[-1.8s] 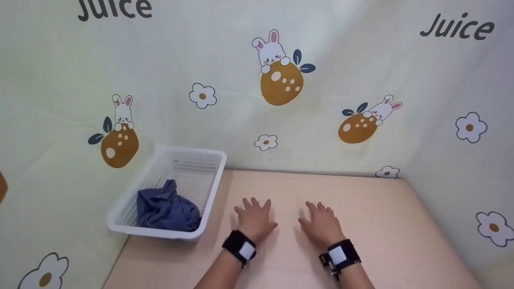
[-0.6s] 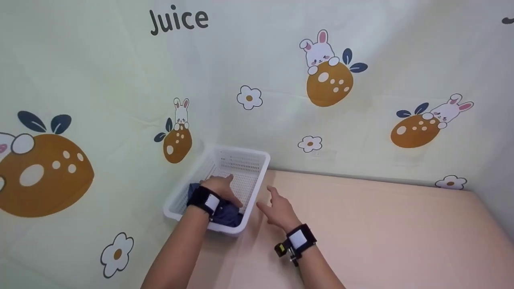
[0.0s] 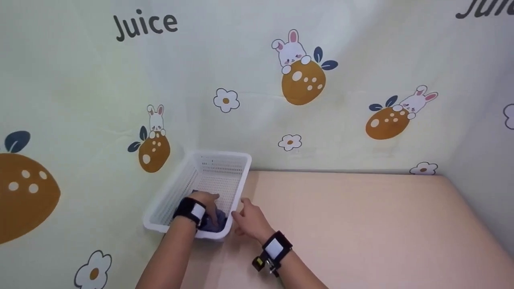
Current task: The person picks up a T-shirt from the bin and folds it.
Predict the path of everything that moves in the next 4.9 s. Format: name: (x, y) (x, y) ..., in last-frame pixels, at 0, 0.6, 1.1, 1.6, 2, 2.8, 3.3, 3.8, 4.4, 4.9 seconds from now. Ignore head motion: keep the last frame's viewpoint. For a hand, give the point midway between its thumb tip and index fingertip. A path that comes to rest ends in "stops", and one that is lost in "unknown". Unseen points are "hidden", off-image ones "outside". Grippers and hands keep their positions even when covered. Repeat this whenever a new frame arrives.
blue T-shirt: (215, 219) (217, 216) (220, 211) (220, 198) (219, 187) (292, 185) (335, 213) (357, 219) (348, 217) (338, 221)
left hand: (216, 214) (208, 223) (214, 217) (213, 199) (213, 187) (286, 184) (327, 205) (325, 214) (276, 203) (283, 211)
right hand: (233, 207) (226, 215) (226, 217) (225, 216) (250, 202) (305, 189) (344, 206) (394, 219) (426, 211) (401, 218)

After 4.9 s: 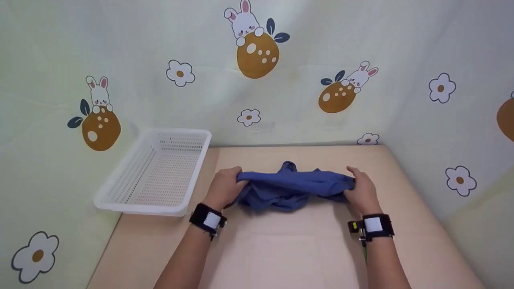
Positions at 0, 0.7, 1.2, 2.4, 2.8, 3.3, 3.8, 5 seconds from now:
blue T-shirt: (292, 187) (294, 185) (289, 189) (277, 189) (284, 185) (290, 189) (290, 196) (270, 170)
left hand: (241, 182) (268, 207) (263, 201) (217, 182) (201, 167) (201, 176) (200, 186) (203, 108)
right hand: (346, 181) (285, 198) (293, 195) (329, 182) (356, 173) (377, 173) (373, 186) (368, 117)

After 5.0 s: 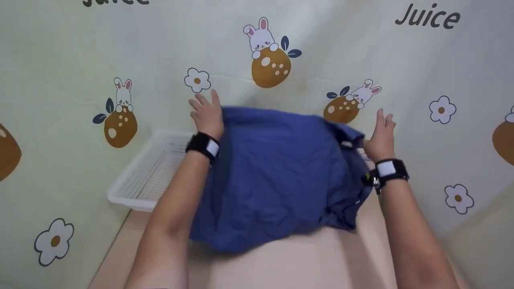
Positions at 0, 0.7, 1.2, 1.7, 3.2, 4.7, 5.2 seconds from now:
blue T-shirt: (277, 175) (278, 202) (278, 204) (283, 198) (285, 197) (289, 202) (287, 209)
left hand: (217, 114) (236, 227) (232, 220) (232, 205) (212, 227) (213, 238) (206, 253)
right hand: (372, 130) (344, 225) (355, 210) (365, 216) (348, 235) (354, 236) (355, 269)

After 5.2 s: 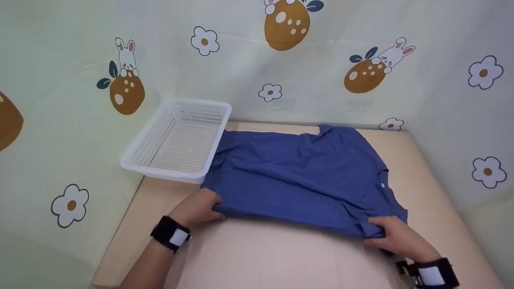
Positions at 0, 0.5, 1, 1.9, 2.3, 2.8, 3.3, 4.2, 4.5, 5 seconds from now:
left hand: (217, 220) (212, 228) (214, 226) (227, 175) (228, 176) (233, 175) (224, 179) (232, 184) (247, 187) (247, 195)
right hand: (365, 241) (369, 252) (375, 248) (375, 182) (364, 158) (339, 175) (361, 182) (378, 181) (339, 193) (342, 207)

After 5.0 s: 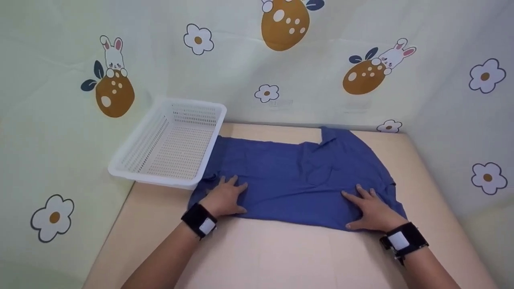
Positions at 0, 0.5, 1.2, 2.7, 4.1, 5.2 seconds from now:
blue T-shirt: (301, 182) (302, 196) (309, 195) (307, 195) (303, 210) (308, 210)
left hand: (244, 201) (243, 213) (247, 155) (238, 152) (217, 194) (241, 202)
right hand: (341, 213) (346, 230) (351, 162) (350, 156) (365, 234) (373, 209)

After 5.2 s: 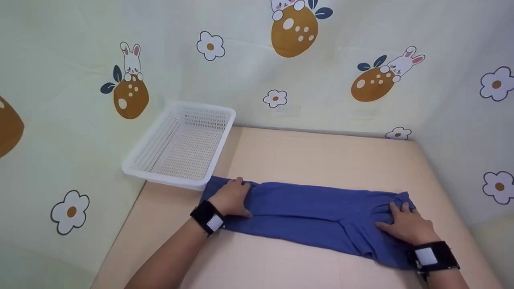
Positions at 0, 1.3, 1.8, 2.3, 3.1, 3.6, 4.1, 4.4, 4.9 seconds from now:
blue T-shirt: (313, 214) (316, 189) (305, 184) (302, 185) (302, 189) (302, 184) (302, 194) (303, 198) (303, 204)
left hand: (248, 205) (270, 205) (279, 213) (285, 213) (289, 221) (307, 231) (285, 230) (278, 234) (280, 257)
right hand: (380, 216) (323, 184) (307, 171) (298, 169) (297, 160) (289, 159) (314, 187) (331, 229) (313, 272)

